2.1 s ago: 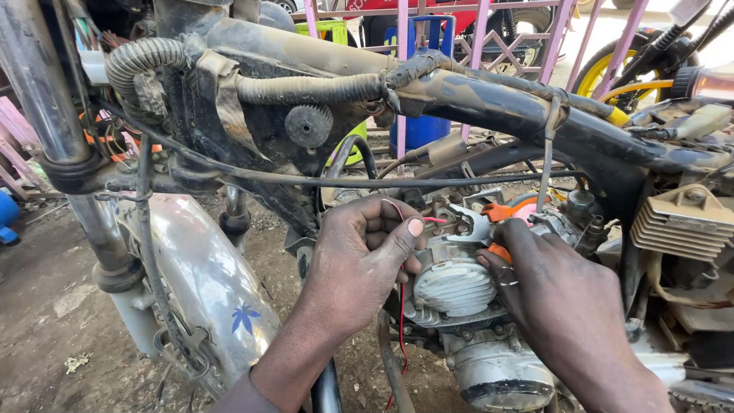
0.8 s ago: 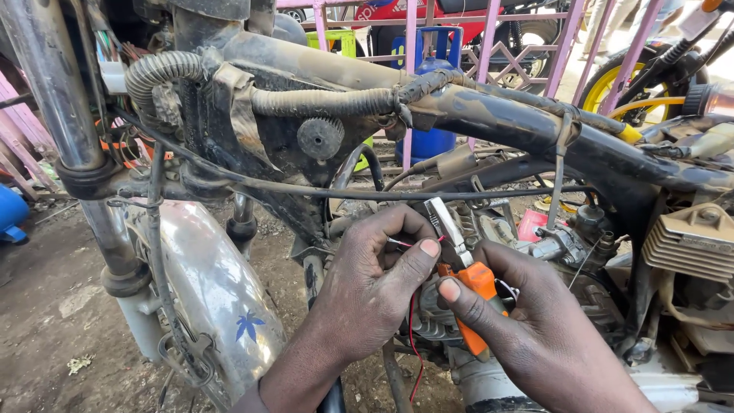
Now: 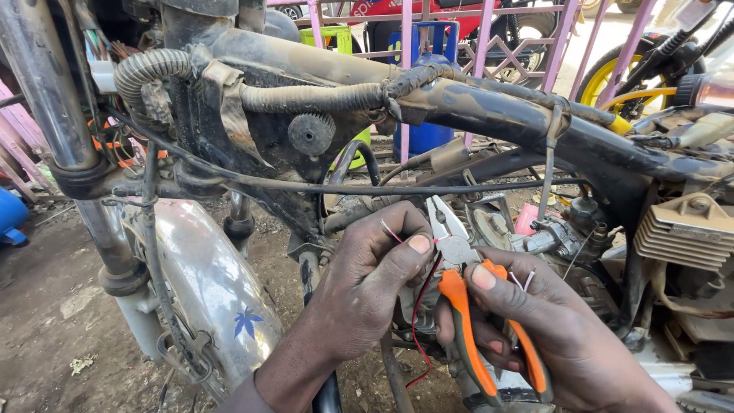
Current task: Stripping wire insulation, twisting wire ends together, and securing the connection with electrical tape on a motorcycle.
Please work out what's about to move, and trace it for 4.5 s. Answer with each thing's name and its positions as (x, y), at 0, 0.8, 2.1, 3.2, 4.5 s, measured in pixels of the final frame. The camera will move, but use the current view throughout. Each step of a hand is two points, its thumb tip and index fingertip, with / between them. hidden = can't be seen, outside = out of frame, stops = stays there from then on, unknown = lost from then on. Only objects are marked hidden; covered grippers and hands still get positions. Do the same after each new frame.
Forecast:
orange-handled pliers: (468, 287) (498, 228) (506, 229) (496, 204) (496, 204)
red and black wire: (421, 294) (412, 308) (409, 308) (410, 293) (414, 296)
white LED strip module: (522, 282) hidden (547, 257) (461, 301) (444, 235)
left hand: (426, 237)/(416, 265) (449, 251)/(449, 252) (442, 249)/(438, 262) (420, 218)/(420, 229) (439, 242)/(445, 235)
right hand: (469, 279)/(451, 307) (486, 252)/(506, 220) (493, 253)/(501, 213) (435, 276)/(429, 214) (432, 249)/(443, 249)

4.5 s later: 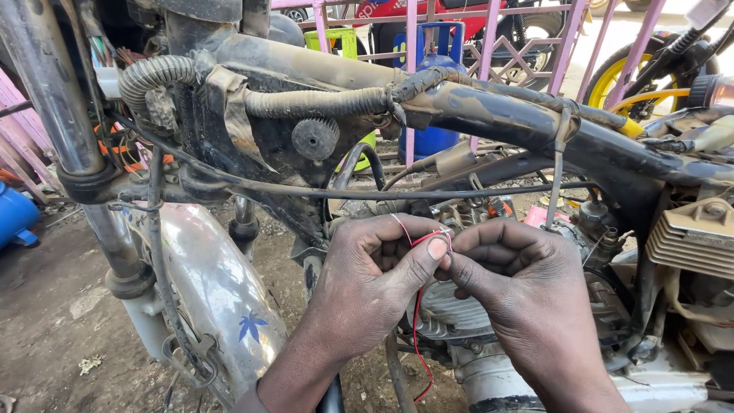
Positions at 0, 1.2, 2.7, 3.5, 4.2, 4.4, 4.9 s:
red and black wire: (417, 304) (438, 326) (442, 255) (450, 260) (445, 259) (440, 253) (455, 257)
white LED strip module: (448, 241) (458, 332) (430, 352) (475, 329) (450, 333) (442, 336) (443, 341)
left hand: (444, 249)/(449, 242) (467, 272)/(459, 280) (459, 269)/(464, 271) (465, 277)/(467, 279) (460, 269)/(461, 275) (454, 264)/(456, 268) (470, 267)/(470, 275)
right hand: (436, 255)/(448, 255) (473, 279)/(488, 288) (473, 288)/(477, 277) (469, 271)/(478, 278) (467, 267)/(474, 275) (489, 272)/(468, 262) (471, 266)/(482, 283)

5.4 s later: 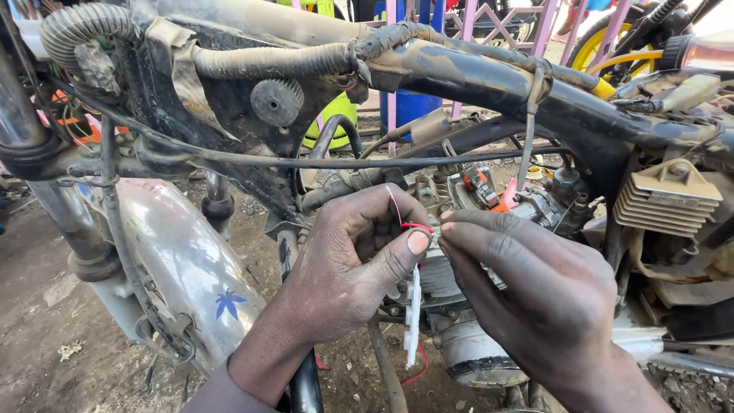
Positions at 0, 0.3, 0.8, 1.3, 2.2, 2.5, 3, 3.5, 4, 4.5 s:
red and black wire: (417, 226) (424, 233) (424, 233) (431, 244) (432, 241) (427, 237) (429, 240) (433, 243) (430, 235) (445, 248)
white LED strip module: (413, 317) (420, 316) (402, 326) (407, 314) (412, 316) (414, 318) (413, 317) (429, 320) (445, 305) (472, 262)
left hand: (429, 235)/(431, 239) (436, 244)/(435, 248) (434, 243)/(440, 245) (437, 253)/(436, 252) (437, 248)/(442, 252) (441, 244)/(442, 251) (436, 249)/(439, 250) (442, 254)/(442, 254) (435, 249)/(438, 245) (442, 247)/(452, 246)
right hand: (447, 248)/(449, 233) (445, 247)/(448, 248) (457, 265)/(447, 250) (454, 256)/(436, 248) (455, 252)/(459, 267) (450, 266)/(451, 247) (452, 255)/(443, 262) (452, 260)/(454, 258) (434, 264)/(435, 250) (462, 257)/(457, 281)

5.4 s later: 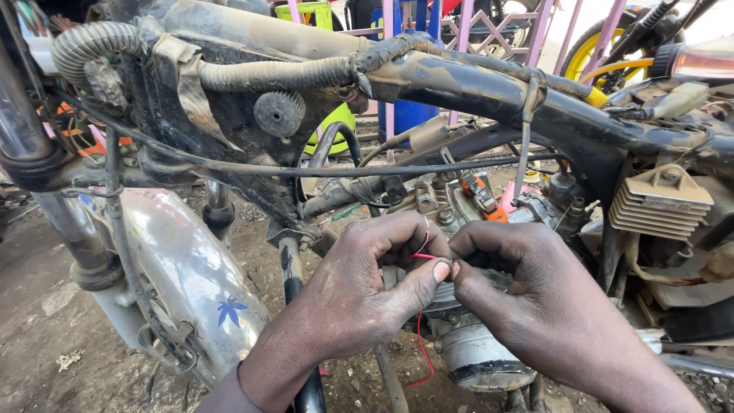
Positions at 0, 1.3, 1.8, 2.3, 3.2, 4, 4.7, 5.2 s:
red and black wire: (427, 257) (438, 294) (429, 298) (435, 292) (423, 334) (415, 321) (405, 305) (394, 316)
white LED strip module: hidden (476, 289) (445, 279) (469, 282) (457, 248) (485, 231) (454, 242) (471, 253)
black electrical tape roll: hidden hidden hidden (604, 259) (446, 293) (462, 266) (464, 266) (455, 281)
left hand: (441, 267)/(440, 273) (454, 256)/(457, 260) (438, 235)/(436, 241) (445, 242)/(445, 243) (428, 227)/(422, 229) (458, 263)/(467, 255) (444, 249)/(438, 251) (442, 258)/(438, 269)

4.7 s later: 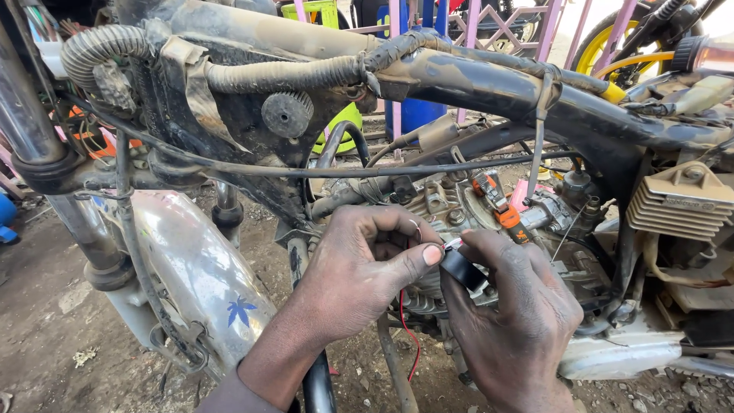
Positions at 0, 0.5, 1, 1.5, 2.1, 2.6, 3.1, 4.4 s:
red and black wire: (403, 310) (391, 321) (392, 343) (398, 342) (395, 342) (400, 339) (399, 329) (389, 345)
white LED strip module: (454, 244) (472, 256) (491, 269) (511, 282) (504, 293) (461, 348) (462, 335) (510, 357)
black electrical tape roll: (463, 270) (455, 284) (447, 298) (453, 297) (448, 298) (454, 275) (454, 266) (446, 316)
left hand: (443, 251)/(437, 254) (441, 261)/(437, 272) (432, 275)/(433, 278) (435, 273)/(440, 275) (436, 272)/(442, 271) (447, 258)/(449, 258) (441, 249)/(450, 239) (436, 269)/(450, 270)
right hand: (451, 249)/(469, 237) (448, 268)/(430, 264) (468, 279)/(484, 283) (465, 274)/(463, 271) (448, 285)/(460, 291) (450, 289)/(464, 280) (452, 278)/(466, 267) (453, 286)/(450, 286)

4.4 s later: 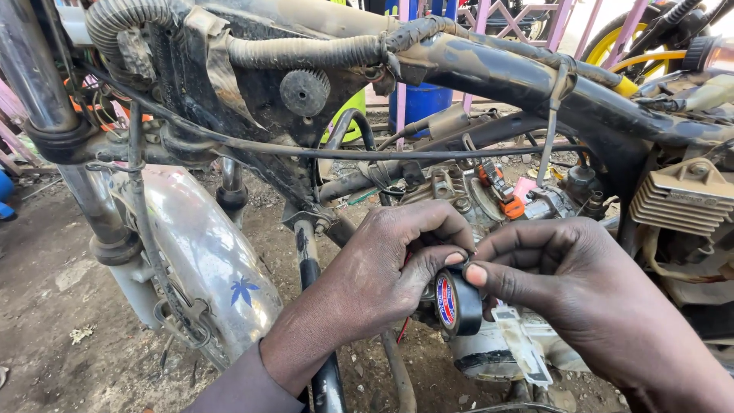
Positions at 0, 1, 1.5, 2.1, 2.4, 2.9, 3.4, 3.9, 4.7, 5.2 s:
red and black wire: (403, 328) (418, 321) (417, 309) (416, 330) (431, 316) (434, 345) (409, 343) (445, 325) (382, 357) (393, 356)
white LED strip module: (521, 344) hidden hidden hidden hidden (526, 355) (437, 319) (580, 361) (548, 320) (535, 304)
black electrical tape roll: (458, 303) (481, 244) (488, 243) (495, 241) (493, 245) (471, 291) (499, 297) (511, 252) (463, 288) (457, 304)
left hand: (452, 256)/(466, 257) (470, 240)/(460, 268) (469, 246)/(464, 256) (481, 276)/(476, 267) (483, 265)/(479, 274) (451, 259)/(462, 252) (448, 260)/(461, 261) (468, 254)/(466, 270) (465, 260)/(458, 249) (454, 270)/(461, 273)
right hand: (464, 274)/(461, 275) (473, 273)/(484, 267) (481, 271)/(488, 272) (489, 270)/(505, 278) (491, 274)/(499, 271) (493, 275)/(506, 254) (488, 278)/(483, 259) (485, 266)/(472, 273) (485, 278)/(501, 272) (484, 301)/(482, 301)

